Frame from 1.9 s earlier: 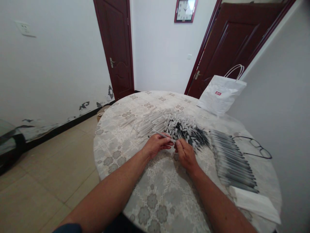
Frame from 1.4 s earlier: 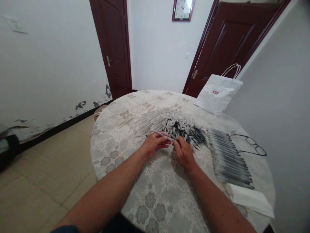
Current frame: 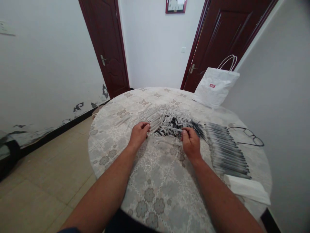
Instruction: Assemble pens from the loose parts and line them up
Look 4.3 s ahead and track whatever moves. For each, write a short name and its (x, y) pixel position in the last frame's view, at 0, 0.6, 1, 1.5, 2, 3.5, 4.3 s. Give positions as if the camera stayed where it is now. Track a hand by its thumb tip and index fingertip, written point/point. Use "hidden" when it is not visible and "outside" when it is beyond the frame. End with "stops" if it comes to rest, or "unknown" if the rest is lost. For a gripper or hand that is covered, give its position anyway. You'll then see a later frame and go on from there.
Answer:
translucent grey pen: (175, 129) (177, 129) (174, 131) (169, 131) (162, 130) (164, 133) (224, 136)
left hand: (151, 126)/(151, 126) (158, 142)/(159, 140) (158, 138)/(160, 136) (156, 128)/(156, 126) (154, 126)/(152, 123) (162, 130)/(162, 130) (153, 133)/(152, 131)
right hand: (184, 132)/(182, 130) (187, 132)/(184, 129) (187, 132)/(184, 130) (183, 133)/(180, 132) (173, 138)/(172, 136) (168, 139)/(166, 137) (229, 139)/(225, 137)

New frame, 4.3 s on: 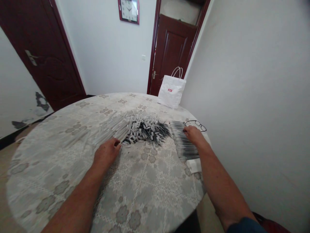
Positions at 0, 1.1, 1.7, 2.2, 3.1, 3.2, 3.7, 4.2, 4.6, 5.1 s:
left hand: (120, 145)/(119, 143) (121, 150)/(121, 146) (120, 150)/(123, 147) (120, 149)/(122, 148) (122, 152)/(124, 147) (121, 150)/(123, 146) (121, 148)/(120, 145) (122, 149)/(120, 147) (121, 149)/(119, 148) (117, 147)/(118, 146)
right hand: (186, 133)/(184, 132) (155, 138)/(153, 138) (153, 140)/(151, 137) (149, 141)/(147, 142) (141, 142)/(142, 132) (139, 145)/(138, 138) (141, 144)/(139, 144) stops

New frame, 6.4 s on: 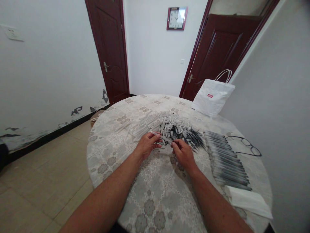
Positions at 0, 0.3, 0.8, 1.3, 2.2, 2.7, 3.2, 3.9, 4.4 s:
translucent grey pen barrel: (161, 137) (157, 133) (154, 132) (157, 135) (160, 137) (154, 135) (151, 134) stops
black ink refill: (173, 141) (168, 142) (168, 141) (167, 143) hidden hidden hidden hidden hidden
left hand: (161, 136)/(161, 135) (155, 131)/(156, 133) (153, 128)/(153, 131) (159, 133)/(159, 134) (161, 135)/(160, 137) (153, 131)/(154, 135) (150, 130)/(150, 133) stops
right hand: (173, 143)/(172, 144) (170, 146)/(168, 146) (172, 146)/(170, 145) (171, 146)/(168, 145) (172, 143)/(170, 145) (187, 141)/(185, 139) (177, 148)/(174, 146) (170, 147)/(168, 145) (167, 146)/(168, 147)

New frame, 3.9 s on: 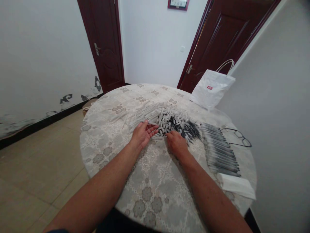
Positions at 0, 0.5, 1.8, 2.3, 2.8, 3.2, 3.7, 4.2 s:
translucent grey pen barrel: (149, 124) (148, 125) (157, 127) (157, 127) (158, 127) (159, 128) stops
left hand: (149, 120)/(148, 124) (150, 120)/(149, 125) (158, 124)/(157, 126) (160, 126)/(158, 127) (161, 126)/(159, 127) (162, 128)/(160, 128) stops
right hand: (168, 138)/(166, 136) (165, 137)/(165, 138) (168, 134)/(169, 132) (168, 135)/(168, 132) (169, 134)/(168, 132) (172, 132)/(168, 135) (172, 133)/(169, 140) (170, 135)/(170, 134)

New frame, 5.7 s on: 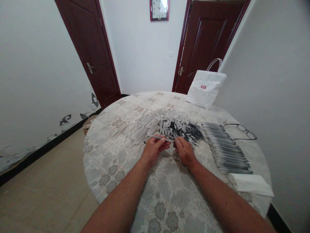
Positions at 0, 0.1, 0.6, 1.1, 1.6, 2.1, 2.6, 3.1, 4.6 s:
translucent grey pen barrel: (162, 138) (162, 138) (162, 137) (161, 139) (160, 139) (164, 137) (181, 129) (179, 133) (169, 137)
left hand: (166, 139)/(164, 138) (166, 139)/(164, 138) (166, 139)/(163, 138) (165, 141)/(164, 139) (164, 142)/(163, 139) (167, 142)/(167, 139) (153, 137)/(153, 135) (152, 142)/(156, 139) (154, 136)/(152, 134)
right hand: (177, 141)/(175, 146) (176, 143)/(174, 144) (175, 140)/(173, 143) (177, 139)/(175, 144) (175, 143)/(172, 143) (180, 139)/(177, 139) (192, 131)/(188, 131) (190, 132)/(187, 133) (181, 138)/(179, 137)

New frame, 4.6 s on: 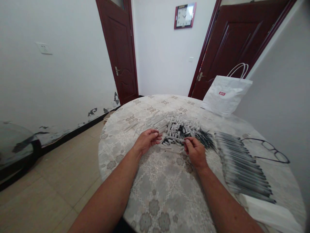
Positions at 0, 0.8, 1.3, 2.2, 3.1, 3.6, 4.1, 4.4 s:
left hand: (159, 134)/(158, 133) (159, 134)/(157, 134) (158, 134)/(157, 133) (160, 144)/(163, 141) (163, 146)/(165, 146) (162, 137)/(163, 136) (163, 136)/(164, 135) (159, 132)/(158, 132)
right hand: (186, 141)/(185, 140) (183, 142)/(181, 141) (180, 144)/(179, 141) (187, 141)/(185, 139) (189, 141)/(187, 138) (189, 141)/(187, 139) (186, 142)/(184, 139) (182, 144)/(180, 141)

